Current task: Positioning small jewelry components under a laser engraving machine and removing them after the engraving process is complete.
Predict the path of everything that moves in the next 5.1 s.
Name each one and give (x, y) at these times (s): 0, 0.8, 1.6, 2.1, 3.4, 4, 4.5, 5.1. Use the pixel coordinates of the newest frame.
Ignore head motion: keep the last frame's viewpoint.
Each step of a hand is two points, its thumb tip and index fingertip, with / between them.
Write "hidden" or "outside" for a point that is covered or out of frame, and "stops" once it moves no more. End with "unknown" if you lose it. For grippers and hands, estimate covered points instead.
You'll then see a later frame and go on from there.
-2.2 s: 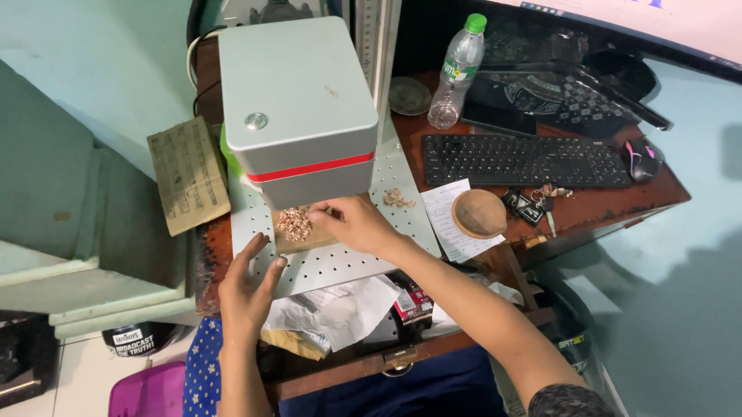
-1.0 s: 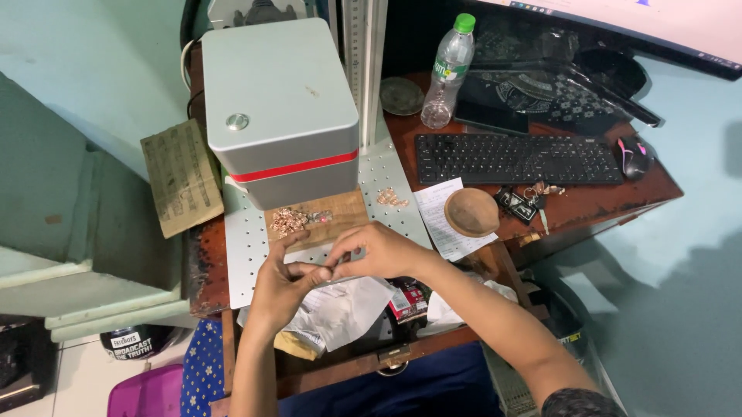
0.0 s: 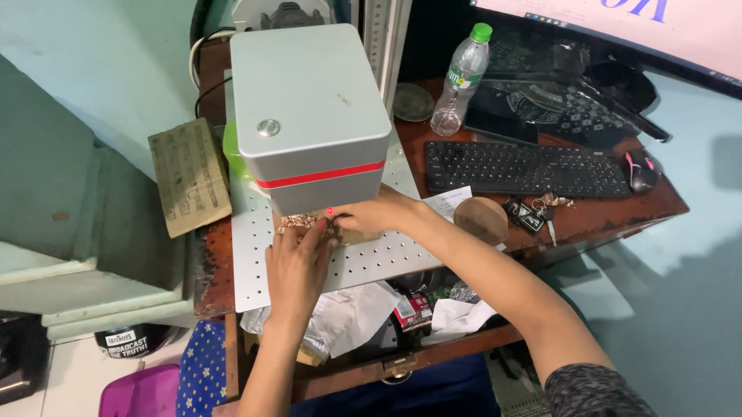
left hand: (329, 244)/(323, 227) (339, 242)/(330, 233) (337, 250)/(332, 239) (277, 245)/(264, 228) (297, 265)/(273, 241) (296, 266)/(273, 245) (297, 265)/(270, 240) (289, 259)/(271, 235)
right hand: (337, 221)/(331, 219) (330, 216)/(329, 205) (324, 217)/(327, 203) (326, 217)/(327, 198) (332, 224)/(335, 221) (333, 218)/(334, 218) (372, 245)/(374, 211) (378, 248)/(380, 228)

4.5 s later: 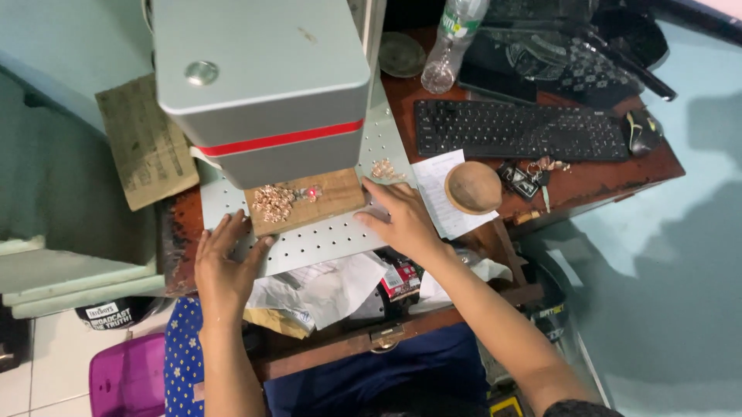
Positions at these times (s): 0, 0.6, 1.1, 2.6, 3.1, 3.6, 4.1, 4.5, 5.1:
right hand: (357, 215)/(359, 179) (364, 219)/(365, 197) (334, 203)/(328, 194) (355, 215)/(358, 180) (363, 211)/(364, 181) stops

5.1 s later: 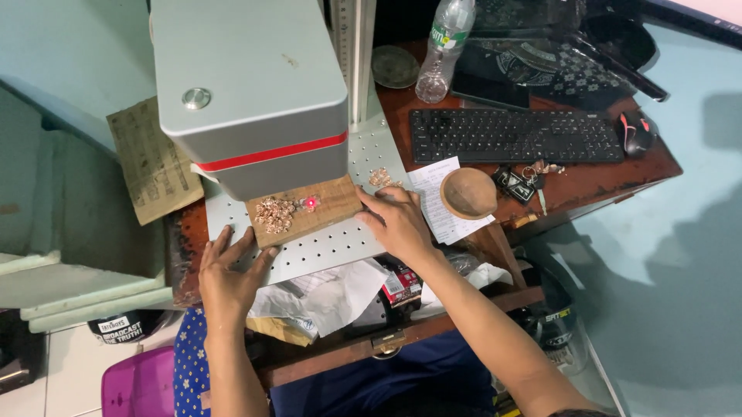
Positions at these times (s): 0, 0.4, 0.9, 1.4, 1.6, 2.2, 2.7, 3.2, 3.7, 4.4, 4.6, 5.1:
left hand: (278, 253)/(250, 228) (278, 253)/(250, 229) (279, 253)/(250, 229) (278, 254)/(251, 230) (279, 254)/(251, 230) (277, 254)/(250, 229) (278, 253)/(250, 228) (279, 254)/(249, 229) (264, 242)/(248, 229) (253, 240)/(247, 232) (253, 239)/(248, 232) (274, 254)/(258, 235)
right hand: (359, 215)/(359, 191) (360, 215)/(358, 191) (359, 215)/(358, 190) (359, 215)/(358, 191) (360, 215)/(358, 190) (359, 215)/(359, 191) (360, 215)/(358, 189) (361, 215)/(359, 186) (318, 205)/(310, 197) (335, 201)/(338, 197) (291, 242)/(290, 235) (299, 238)/(295, 233)

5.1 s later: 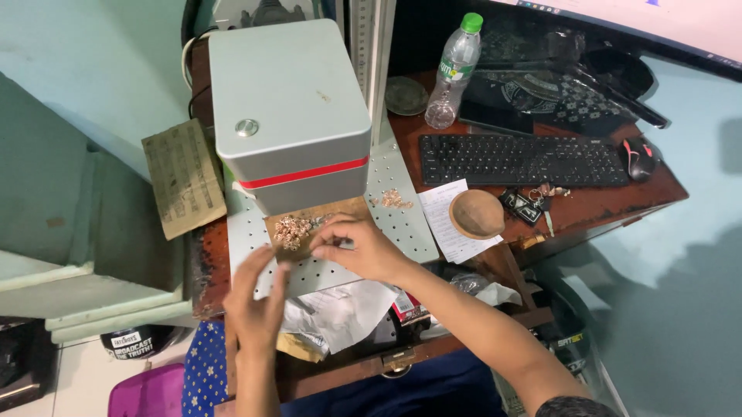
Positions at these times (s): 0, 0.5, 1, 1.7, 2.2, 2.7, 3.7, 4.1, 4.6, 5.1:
tiny rose-gold jewelry piece: (312, 250) (327, 250) (327, 257) (327, 223) stops
left hand: (292, 268)/(278, 250) (327, 261)/(324, 253) (331, 258)/(332, 259) (295, 264)/(281, 250) (295, 259)/(267, 230) (296, 257)/(268, 228) (297, 258)/(267, 229) (294, 260)/(268, 235) (292, 265)/(267, 242) (293, 267)/(267, 244)
right hand: (316, 254)/(313, 249) (332, 251)/(330, 251) (335, 254)/(332, 253) (337, 218)/(329, 220) (325, 209)/(315, 207) (317, 215)/(307, 207) (354, 211)/(351, 193) (365, 246)/(377, 210) (372, 240)/(373, 221) (376, 236)/(374, 219)

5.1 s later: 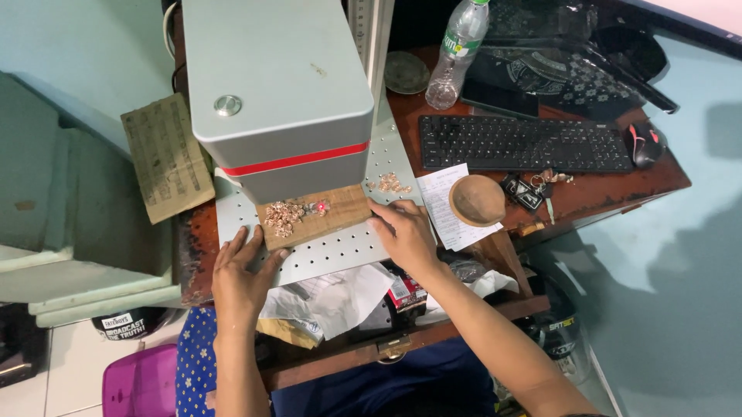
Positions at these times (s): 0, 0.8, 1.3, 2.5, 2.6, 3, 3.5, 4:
tiny rose-gold jewelry piece: (321, 207) (321, 207) (321, 207) (321, 207) (321, 207) (321, 207) (321, 204) (322, 278)
left hand: (286, 253)/(258, 229) (288, 255)/(260, 230) (289, 256)/(260, 230) (291, 256)/(259, 231) (291, 257)/(259, 231) (293, 256)/(260, 228) (285, 257)/(254, 226) (289, 300)/(290, 273)
right hand: (373, 221)/(371, 204) (372, 220)/(372, 204) (372, 219)/(371, 203) (373, 218)/(371, 201) (373, 219)/(371, 201) (373, 217)/(371, 193) (324, 205)/(317, 202) (324, 280)/(324, 271)

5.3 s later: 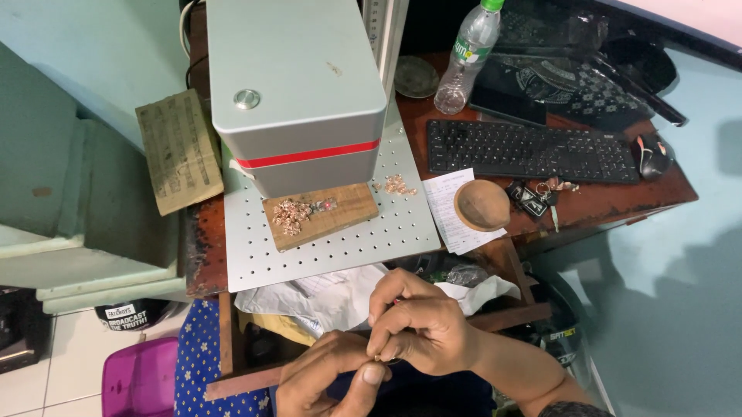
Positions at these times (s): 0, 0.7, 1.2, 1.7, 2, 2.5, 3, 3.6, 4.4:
tiny rose-gold jewelry piece: (378, 359) (393, 185) hidden hidden hidden hidden hidden hidden hidden
tiny rose-gold jewelry piece: hidden hidden hidden hidden hidden (394, 186) (394, 186) (393, 188) (389, 270)
left hand: (381, 360)/(389, 364) (252, 225)/(256, 217) (247, 226)/(250, 213) (271, 229)/(268, 214) (265, 231)/(267, 217) (262, 233)/(261, 221) (327, 250)/(330, 233) (354, 270)/(359, 256) (374, 288)/(388, 282)
right hand: (386, 348)/(371, 348) (403, 186)/(399, 182) (366, 403)/(363, 404) outside (379, 213)/(374, 203) (402, 188)/(397, 180) (403, 185)/(397, 180) (397, 195)/(394, 193) (393, 288)/(392, 279)

